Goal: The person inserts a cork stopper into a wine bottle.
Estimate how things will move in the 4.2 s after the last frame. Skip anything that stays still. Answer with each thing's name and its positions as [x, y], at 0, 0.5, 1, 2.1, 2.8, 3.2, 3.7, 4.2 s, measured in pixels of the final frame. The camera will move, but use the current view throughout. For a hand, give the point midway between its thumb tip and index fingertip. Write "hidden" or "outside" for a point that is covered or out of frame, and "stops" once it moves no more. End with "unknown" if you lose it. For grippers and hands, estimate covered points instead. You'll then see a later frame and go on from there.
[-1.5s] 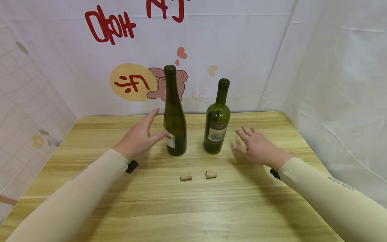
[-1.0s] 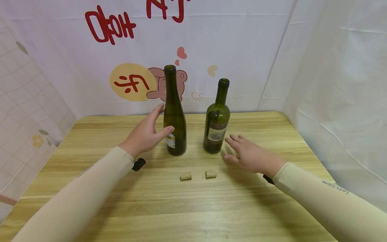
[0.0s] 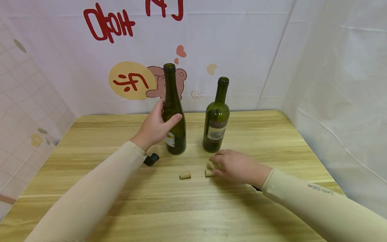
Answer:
tan cork stopper: [209, 173] [208, 172] [207, 172] [207, 172] [207, 172] [207, 169] [206, 165] [205, 158]
right hand: [212, 167] [210, 171] [210, 172] [211, 175] [211, 175] [211, 172] [207, 167] [203, 159]

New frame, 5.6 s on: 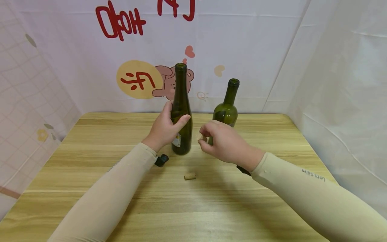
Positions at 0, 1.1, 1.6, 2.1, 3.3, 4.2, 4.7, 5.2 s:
tan cork stopper: [203, 140] [196, 120] [195, 109] [195, 94] [186, 56] [179, 59] stops
right hand: [203, 141] [200, 123] [198, 113] [198, 98] [187, 59] [180, 61] stops

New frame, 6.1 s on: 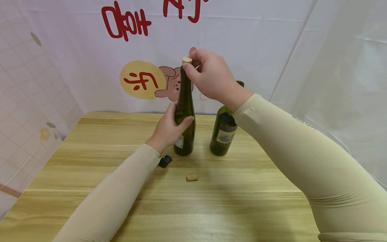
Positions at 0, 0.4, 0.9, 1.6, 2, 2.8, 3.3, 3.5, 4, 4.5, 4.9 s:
right hand: [185, 65] [185, 66] [185, 66] [187, 65] [186, 66] [188, 66] [187, 67] [186, 67] [191, 68] [205, 69] [222, 68]

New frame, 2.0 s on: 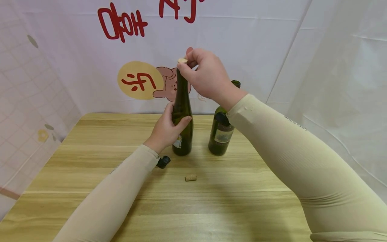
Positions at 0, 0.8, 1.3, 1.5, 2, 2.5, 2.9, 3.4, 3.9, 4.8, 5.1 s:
right hand: [181, 66] [183, 66] [182, 67] [181, 67] [186, 68] [200, 69] [217, 68] [240, 72] [240, 87] [225, 108] [221, 113]

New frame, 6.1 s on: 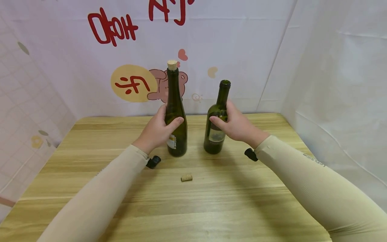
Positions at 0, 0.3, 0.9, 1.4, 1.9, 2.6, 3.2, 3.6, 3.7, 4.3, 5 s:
left hand: [179, 111] [177, 109] [169, 121] [167, 140] [179, 158] [190, 172] [189, 180] stops

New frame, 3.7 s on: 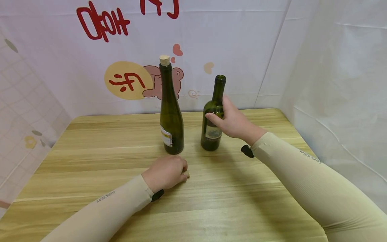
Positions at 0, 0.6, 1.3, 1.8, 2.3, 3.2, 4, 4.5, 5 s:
tan cork stopper: [187, 174] [187, 175] [188, 175] [190, 167] [195, 158] [198, 143] [200, 130] [202, 121] [205, 111]
left hand: [185, 179] [185, 178] [185, 177] [189, 168] [194, 160] [197, 145] [200, 133] [202, 124] [204, 114]

